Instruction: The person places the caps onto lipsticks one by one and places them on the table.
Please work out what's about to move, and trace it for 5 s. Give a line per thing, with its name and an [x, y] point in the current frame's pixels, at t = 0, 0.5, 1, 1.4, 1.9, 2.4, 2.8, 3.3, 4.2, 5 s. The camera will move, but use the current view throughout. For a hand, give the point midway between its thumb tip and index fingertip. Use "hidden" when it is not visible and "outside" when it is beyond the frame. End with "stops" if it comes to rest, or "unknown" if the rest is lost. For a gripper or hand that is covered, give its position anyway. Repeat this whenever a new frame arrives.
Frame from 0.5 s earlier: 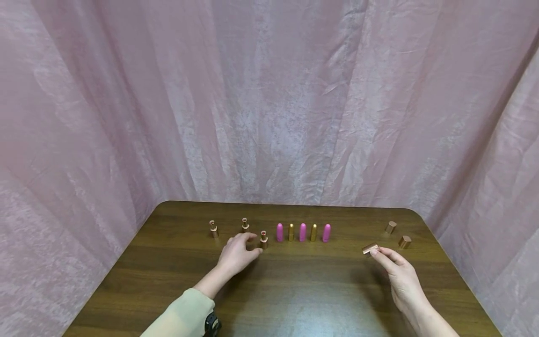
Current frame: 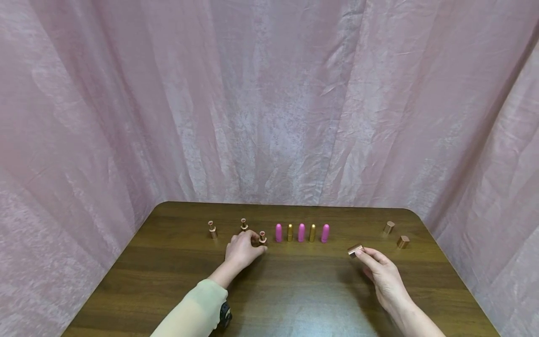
rose gold lipstick cap: [355, 250] [350, 250] [348, 250] [343, 249] [338, 245] [320, 250] [313, 251] [308, 254] [304, 258] [281, 251]
rose gold lipstick tube: [262, 241] [262, 240] [262, 241] [265, 243] [274, 250] [292, 256] [292, 258] [292, 259] [290, 261] [277, 257]
left hand: [260, 243] [261, 243] [260, 245] [260, 247] [270, 253] [287, 259] [290, 261] [290, 262] [289, 264] [276, 259]
right hand: [354, 249] [348, 250] [347, 250] [343, 249] [338, 246] [320, 250] [313, 252] [307, 255] [303, 258] [294, 261]

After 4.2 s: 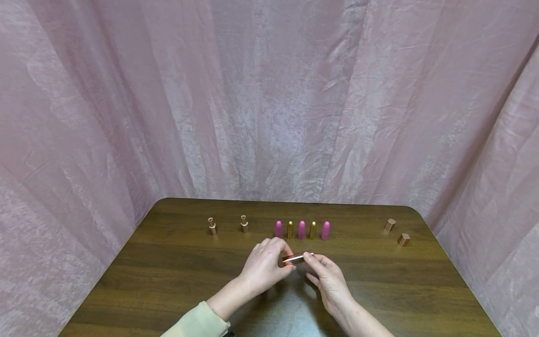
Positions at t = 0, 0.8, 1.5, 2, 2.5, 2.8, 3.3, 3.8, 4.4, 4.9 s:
rose gold lipstick cap: [304, 256] [281, 249] [264, 232] [269, 226] stops
rose gold lipstick tube: [290, 259] [277, 255] [263, 241] [269, 235] stops
rose gold lipstick cap: [403, 240] [403, 240] [403, 240] [403, 240] [403, 240] [403, 240] [403, 240] [403, 240] [404, 237] [387, 233]
left hand: [289, 262] [276, 257] [262, 241] [267, 236] [267, 234] [259, 237] [271, 259] [287, 280] [288, 282] [283, 279]
right hand: [303, 256] [294, 259] [334, 258] [340, 262] [338, 267] [346, 264] [394, 241] [401, 235] [400, 236] [379, 234]

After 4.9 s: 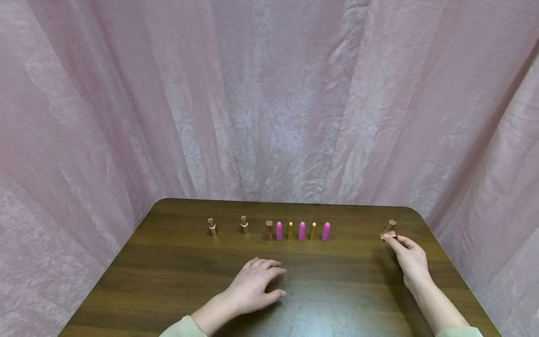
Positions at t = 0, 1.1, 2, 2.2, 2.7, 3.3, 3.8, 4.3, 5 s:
rose gold lipstick cap: [388, 235] [381, 243] [376, 245] [375, 246] [376, 247] [375, 251] [374, 253] [371, 254] [341, 249]
rose gold lipstick tube: [212, 228] [212, 228] [212, 228] [211, 227] [212, 227] [218, 234] [236, 240] [244, 242] [274, 246]
left hand: [283, 280] [232, 245] [210, 229] [211, 229] [211, 230] [217, 237] [232, 241] [242, 243] [270, 245]
right hand: [380, 235] [378, 243] [375, 245] [374, 246] [374, 247] [373, 251] [372, 253] [369, 253] [339, 248]

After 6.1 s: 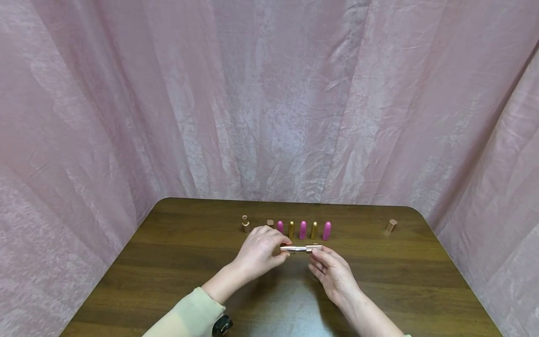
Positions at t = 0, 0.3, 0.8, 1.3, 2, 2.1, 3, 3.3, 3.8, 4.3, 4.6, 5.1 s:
rose gold lipstick cap: [314, 248] [310, 249] [306, 251] [302, 255] [275, 244] [267, 239] [259, 227] stops
rose gold lipstick tube: [290, 249] [291, 249] [291, 251] [291, 260] [269, 250] [262, 245] [259, 236] stops
left hand: [287, 249] [288, 250] [289, 250] [289, 259] [269, 251] [263, 246] [257, 232] [257, 233] [252, 239] [266, 253] [280, 261] [313, 278]
right hand: [312, 248] [309, 249] [306, 249] [301, 252] [300, 253] [306, 252] [341, 252] [342, 254] [354, 253] [386, 248] [393, 244] [396, 230]

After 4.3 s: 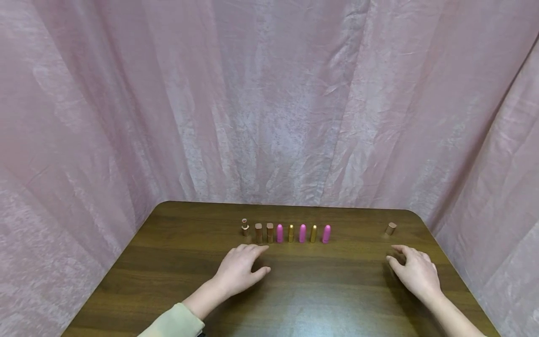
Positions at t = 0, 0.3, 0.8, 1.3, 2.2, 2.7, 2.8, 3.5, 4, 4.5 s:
rose gold lipstick cap: [391, 228] [391, 228] [391, 228] [391, 228] [391, 225] [393, 225] [393, 224] [384, 228] [383, 235] [382, 236]
left hand: [266, 256] [280, 264] [313, 281] [322, 286] [318, 288] [316, 286] unknown
right hand: [386, 251] [392, 246] [395, 233] [389, 227] [387, 227] [386, 226] [385, 224] [381, 223] [382, 234] [381, 237]

